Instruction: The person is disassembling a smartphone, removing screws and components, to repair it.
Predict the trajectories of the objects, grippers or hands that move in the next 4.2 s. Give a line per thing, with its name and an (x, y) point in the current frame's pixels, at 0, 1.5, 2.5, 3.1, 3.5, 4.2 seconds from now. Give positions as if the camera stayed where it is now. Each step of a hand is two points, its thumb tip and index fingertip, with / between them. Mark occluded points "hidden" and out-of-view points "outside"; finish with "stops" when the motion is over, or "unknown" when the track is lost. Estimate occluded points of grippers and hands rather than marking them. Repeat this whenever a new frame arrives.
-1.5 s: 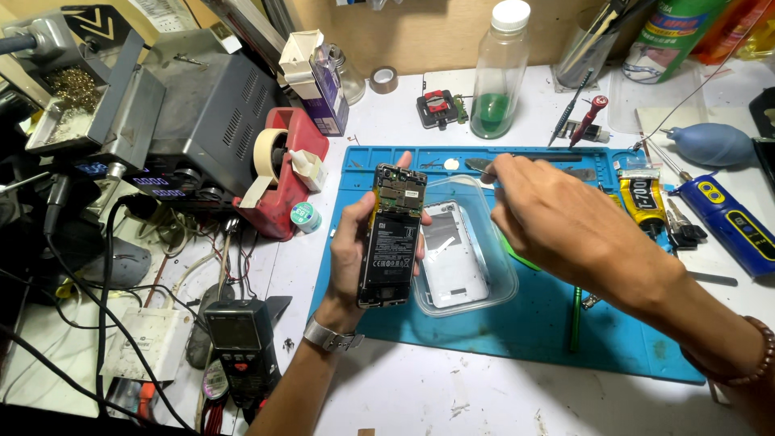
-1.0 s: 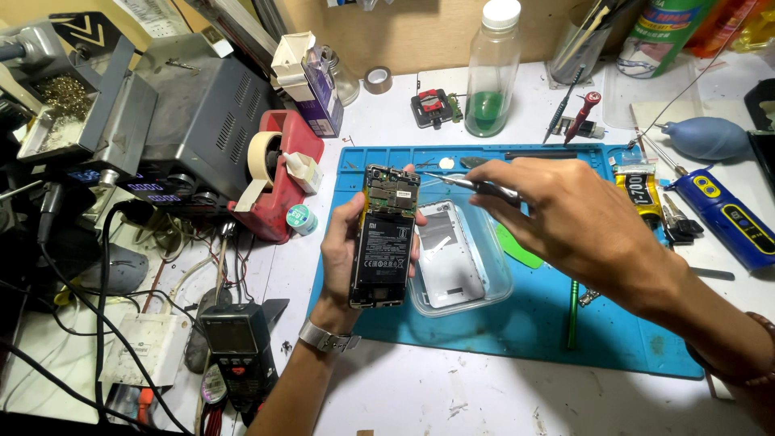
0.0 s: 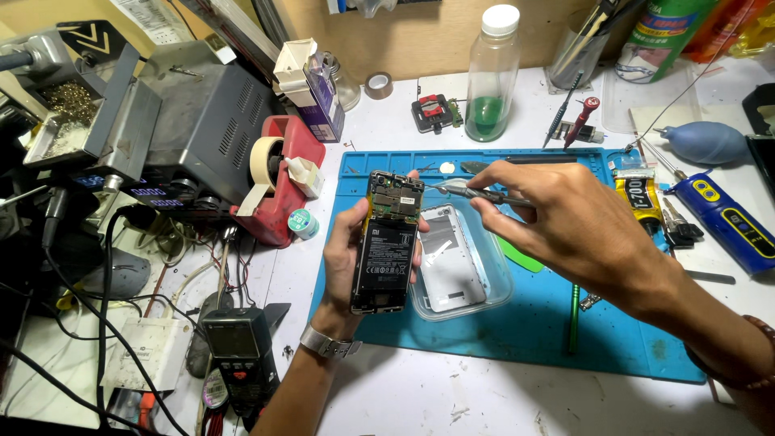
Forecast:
silver precision screwdriver: (487, 194) (465, 195) hidden hidden (485, 205) (483, 213)
left hand: (364, 200)/(416, 177) (377, 207)/(414, 178) (356, 198)/(412, 188) (360, 199)/(411, 174) (372, 205)/(412, 176) (383, 209)/(414, 169)
right hand: (476, 207)/(471, 190) (474, 197)/(510, 216) (472, 218)/(485, 222) (512, 216)/(477, 186) (482, 226)/(479, 206) (459, 226)/(448, 204)

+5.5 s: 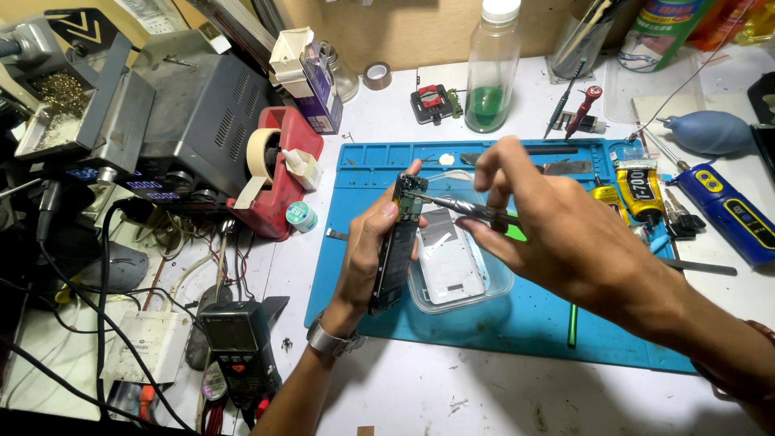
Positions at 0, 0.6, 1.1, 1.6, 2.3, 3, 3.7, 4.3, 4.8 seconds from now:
opened smartphone with black battery: (397, 243) (395, 243) (394, 243) (383, 237) (388, 242) (406, 252) (396, 246) (417, 261) (418, 258)
small metal bracket: hidden hidden hidden hidden hidden (434, 189) (471, 202) (480, 214) (485, 213)
left hand: (392, 202)/(413, 160) (390, 200)/(412, 158) (388, 200)/(410, 159) (360, 191)/(406, 159) (369, 192)/(418, 164) (395, 204)/(439, 174) (377, 198)/(424, 168) (412, 215)/(454, 235) (413, 211)/(452, 191)
right hand: (469, 237)/(485, 187) (465, 234)/(488, 185) (458, 221)/(459, 205) (478, 220)/(497, 222) (461, 209)/(454, 175) (446, 206)/(441, 180) (481, 218)/(497, 218) (447, 210)/(444, 192) (464, 199)/(470, 202)

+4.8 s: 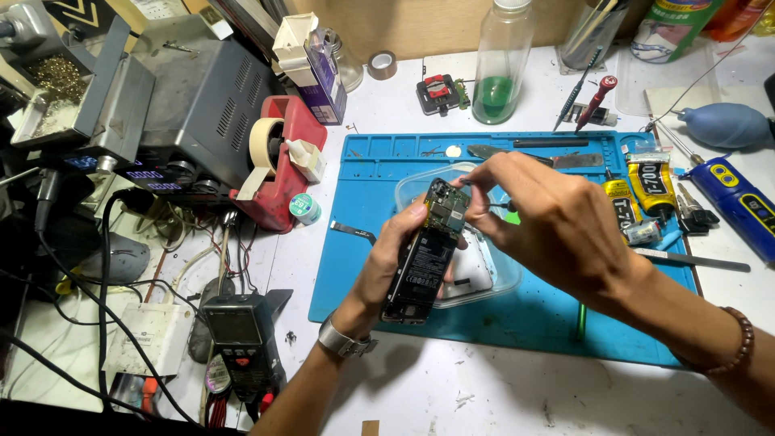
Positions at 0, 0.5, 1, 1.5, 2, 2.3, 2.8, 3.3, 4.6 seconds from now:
opened smartphone with black battery: (426, 252) (400, 234) (408, 239) (397, 229) (400, 232) stops
silver precision screwdriver: hidden hidden hidden hidden (560, 170) (563, 174) (553, 179) (538, 194) (548, 205)
small metal bracket: (496, 206) (468, 226) stops
left hand: (422, 204)/(461, 183) (377, 186)/(423, 154) (383, 194)/(431, 157) (366, 186)/(411, 148) (372, 187)/(413, 148) (371, 190)/(414, 149) (378, 196)/(419, 154) stops
right hand: (475, 192)/(481, 194) (475, 195)/(482, 196) (464, 197)/(463, 185) (527, 209)/(474, 196) (451, 216)/(477, 205) (455, 216)/(480, 206) (447, 224)/(463, 226) (438, 222)/(453, 250) (591, 199)/(593, 199)

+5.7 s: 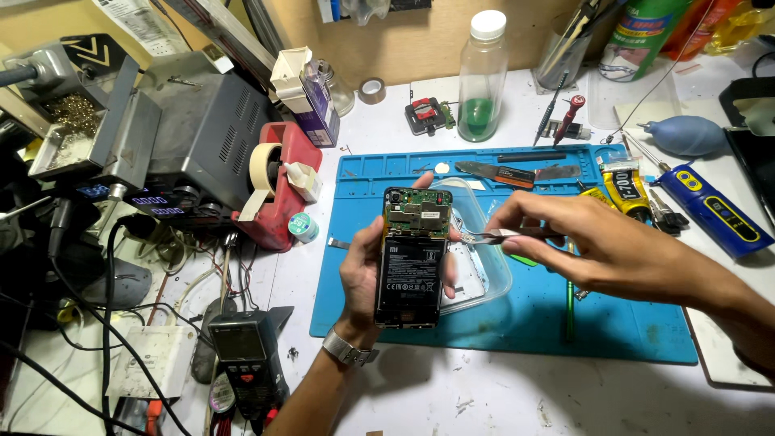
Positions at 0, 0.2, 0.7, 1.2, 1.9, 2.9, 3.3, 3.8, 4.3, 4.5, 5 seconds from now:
opened smartphone with black battery: (413, 258) (411, 257) (422, 261) (428, 265) (434, 271) (431, 269) (431, 270) (433, 272) (436, 275) stops
curved metal tweezers: (509, 236) (506, 210) (471, 237) (467, 250) (471, 258) (454, 259) (453, 259) (477, 243) (475, 243) stops
small black camera module: (395, 196) (392, 196) (407, 205) (414, 207) (416, 211) (411, 209) (410, 210) (413, 212) (417, 213) stops
left hand: (383, 218)/(429, 175) (381, 218)/(427, 175) (393, 223)/(437, 183) (405, 226)/(444, 183) (407, 228)/(443, 187) (397, 224)/(439, 189) (399, 225)/(438, 190) (405, 226)/(444, 192) (410, 228)/(450, 194) stops
right hand: (505, 249)/(489, 246) (492, 221)/(479, 216) (469, 253)/(469, 255) (455, 264)/(459, 263) (454, 268)/(460, 264) (448, 270)/(453, 256) (448, 270)/(453, 258) (459, 252)/(465, 249) (455, 253)/(461, 240) stops

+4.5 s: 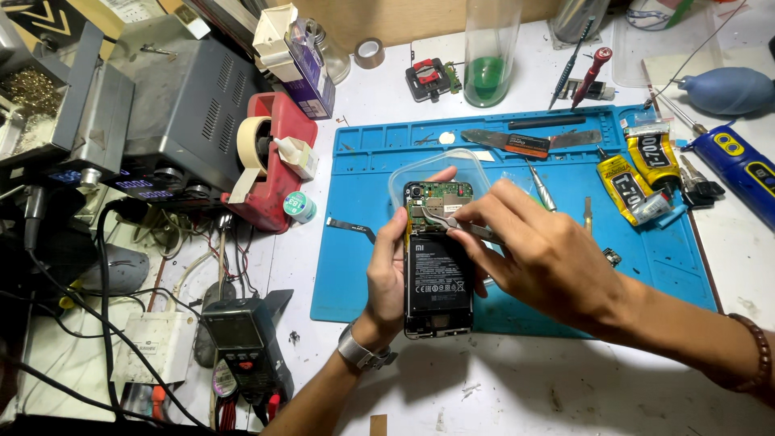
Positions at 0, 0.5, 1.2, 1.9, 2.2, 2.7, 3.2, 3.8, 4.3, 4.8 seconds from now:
opened smartphone with black battery: (440, 259) (440, 259) (442, 260) (442, 261) (441, 262) (439, 261) (439, 261) (450, 272) (452, 278) (453, 283)
curved metal tweezers: (470, 226) (476, 228) (494, 230) (499, 230) (491, 234) (489, 229) (489, 235) (502, 237) (504, 231) (540, 201)
small black camera module: (417, 190) (419, 191) (429, 192) (432, 191) (430, 190) (428, 189) (428, 192) (447, 206) (459, 208) hidden
left hand: (406, 206)/(454, 169) (410, 207)/(455, 173) (416, 208)/(465, 175) (418, 207)/(470, 176) (417, 207)/(468, 175) (414, 208)/(466, 173) (413, 207)/(463, 175) (435, 220)/(476, 185) (447, 219)/(485, 217) (454, 229)/(493, 250)
right hand: (458, 236)/(466, 224) (459, 235)/(465, 219) (477, 236)/(440, 201) (482, 234)/(445, 196) (478, 233)/(443, 206) (464, 233)/(440, 195) (467, 233)/(442, 202) (471, 226)/(455, 197) (532, 201)/(468, 204) (503, 214)/(500, 197)

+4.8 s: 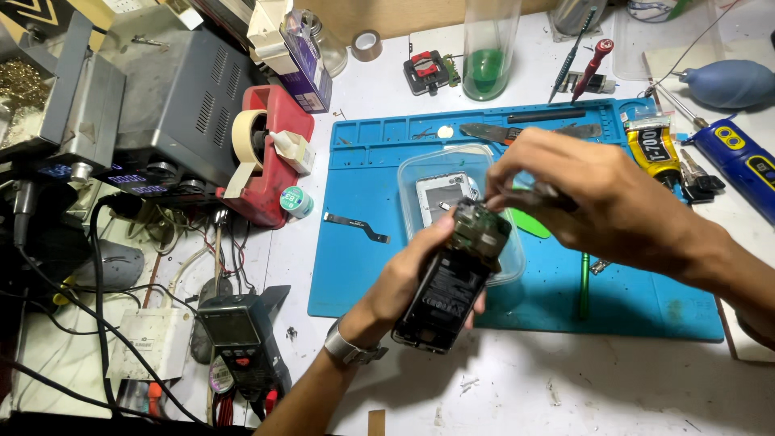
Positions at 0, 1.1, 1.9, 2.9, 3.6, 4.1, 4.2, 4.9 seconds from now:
opened smartphone with black battery: (451, 279) (404, 233) (410, 241) (412, 243) (410, 249) (409, 239) stops
curved metal tweezers: (539, 196) (511, 174) (515, 164) (518, 166) (518, 166) (504, 164) (504, 183) (500, 214)
left hand: (451, 224)/(490, 245) (372, 181)/(414, 150) (383, 184)/(441, 154) (384, 187)/(445, 157) (389, 189)/(455, 173) (384, 185)/(440, 161) (382, 186)/(435, 156) (373, 188)/(422, 148)
right hand: (501, 209)/(498, 192) (481, 199)/(496, 184) (501, 175)/(503, 174) (502, 179)/(502, 177) (505, 183)/(506, 176) (491, 181)/(501, 159) (486, 199)/(498, 191) (473, 226)/(488, 226)

